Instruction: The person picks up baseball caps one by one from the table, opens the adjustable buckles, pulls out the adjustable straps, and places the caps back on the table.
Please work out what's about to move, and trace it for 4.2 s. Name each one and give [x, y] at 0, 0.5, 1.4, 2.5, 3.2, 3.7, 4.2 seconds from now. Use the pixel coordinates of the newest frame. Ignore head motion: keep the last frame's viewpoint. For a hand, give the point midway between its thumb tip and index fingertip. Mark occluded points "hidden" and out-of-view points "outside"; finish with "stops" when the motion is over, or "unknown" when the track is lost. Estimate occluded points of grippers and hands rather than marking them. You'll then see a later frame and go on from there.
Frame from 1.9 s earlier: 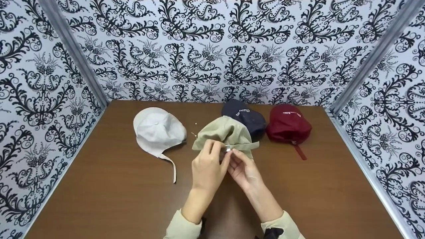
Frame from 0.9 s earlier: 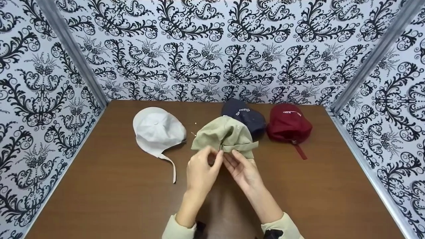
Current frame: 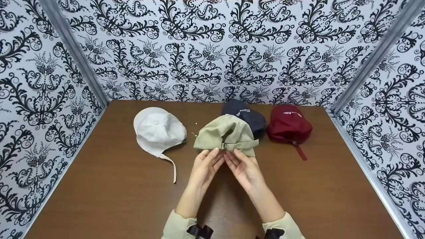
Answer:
khaki baseball cap: [225, 133] [224, 138] [222, 150] [217, 166] [215, 157] [210, 138] [207, 149]
left hand: [219, 151] [220, 150] [219, 150] [202, 148] [193, 146] [187, 159] [188, 161]
right hand: [235, 152] [234, 151] [232, 153] [242, 151] [242, 146] [237, 160] [237, 166]

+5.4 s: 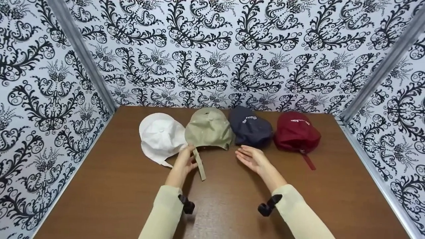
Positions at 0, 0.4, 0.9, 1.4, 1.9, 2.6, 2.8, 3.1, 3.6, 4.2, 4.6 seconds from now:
left hand: [196, 147] [207, 147] [240, 149] [240, 142] [240, 140] [242, 140] [240, 142] [243, 143] [246, 132] [238, 128] [230, 133]
right hand: [243, 149] [262, 147] [272, 145] [276, 140] [273, 137] [273, 136] [272, 137] [272, 138] [269, 148] [273, 144] [267, 151]

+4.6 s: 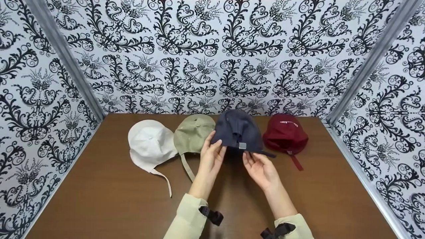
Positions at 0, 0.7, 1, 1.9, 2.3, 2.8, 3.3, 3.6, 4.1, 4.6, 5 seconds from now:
navy baseball cap: [237, 132] [235, 140] [232, 142] [225, 144] [227, 144] [229, 144] stops
left hand: [219, 138] [218, 143] [218, 149] [227, 161] [225, 161] [224, 160] [228, 165] [221, 160] [225, 160] stops
right hand: [255, 155] [248, 155] [244, 158] [234, 164] [233, 161] [236, 159] [239, 161] stops

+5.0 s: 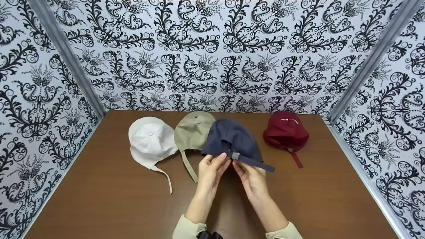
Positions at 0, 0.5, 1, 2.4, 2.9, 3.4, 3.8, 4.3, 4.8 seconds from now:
navy baseball cap: [232, 141] [231, 142] [230, 143] [232, 145] [235, 161] [240, 178] [243, 171] [245, 156] [246, 138]
left hand: [225, 155] [220, 154] [214, 152] [207, 158] [208, 166] [216, 183] [221, 174] [230, 159] [232, 139]
right hand: [242, 159] [246, 157] [250, 156] [258, 165] [264, 179] [275, 195] [283, 192] [278, 175] [267, 154]

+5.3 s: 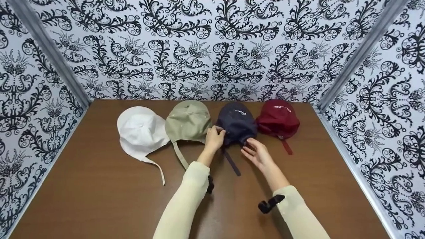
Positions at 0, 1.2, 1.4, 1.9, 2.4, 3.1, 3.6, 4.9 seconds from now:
left hand: [224, 132] [252, 133] [256, 134] [257, 139] [256, 145] [255, 150] [254, 151] [275, 141]
right hand: [250, 141] [273, 136] [282, 133] [293, 137] [292, 139] [286, 138] [286, 136] [295, 137]

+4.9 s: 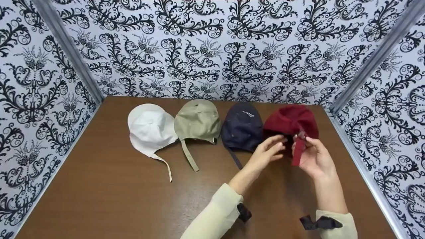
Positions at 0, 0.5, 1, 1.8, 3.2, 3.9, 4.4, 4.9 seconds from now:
dark red baseball cap: [291, 126] [271, 149] [234, 164] [222, 170] [223, 166] [221, 167] [223, 166] [224, 163]
left hand: [284, 143] [276, 138] [248, 146] [233, 150] [231, 154] [226, 156] [219, 159] [209, 158]
right hand: [305, 139] [302, 146] [262, 149] [241, 158] [240, 158] [244, 161] [249, 160] [253, 156]

